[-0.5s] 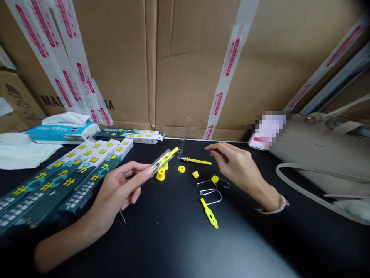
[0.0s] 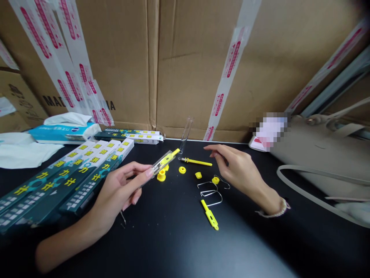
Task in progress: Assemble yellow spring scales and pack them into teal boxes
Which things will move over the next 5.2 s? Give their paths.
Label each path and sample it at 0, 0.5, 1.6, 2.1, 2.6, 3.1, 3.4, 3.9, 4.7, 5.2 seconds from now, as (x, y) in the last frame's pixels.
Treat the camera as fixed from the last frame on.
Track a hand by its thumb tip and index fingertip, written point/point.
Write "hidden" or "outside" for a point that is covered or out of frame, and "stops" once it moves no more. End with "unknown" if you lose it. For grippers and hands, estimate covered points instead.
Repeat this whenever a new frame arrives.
clear spring scale tube with yellow insert: (161, 164) (161, 165) (162, 165) (162, 165) (161, 165) (166, 171) (164, 169) (166, 179) (167, 183) (166, 183)
yellow flanged end cap: (161, 175) (161, 175) (161, 175) (161, 175) (161, 175) (178, 169) (189, 165) (193, 170) (192, 172) (190, 173)
flat yellow slotted plastic piece: (210, 215) (210, 215) (210, 215) (206, 216) (200, 209) stops
left hand: (155, 169)/(153, 172) (157, 169)/(154, 172) (157, 170)/(154, 173) (158, 170)/(155, 173) (156, 171)/(153, 173) (160, 177)/(155, 182) (157, 176)/(153, 181) (159, 186)/(153, 188) (159, 189)/(154, 189) (160, 190)/(155, 190)
right hand: (217, 154)/(205, 149) (210, 158)/(199, 153) (199, 176)/(196, 178) (200, 213)/(199, 212) (184, 179)/(185, 177) (160, 183)/(165, 178) (185, 170)/(189, 165) (190, 174)/(188, 161) (191, 177)/(187, 167) (192, 178)/(188, 167)

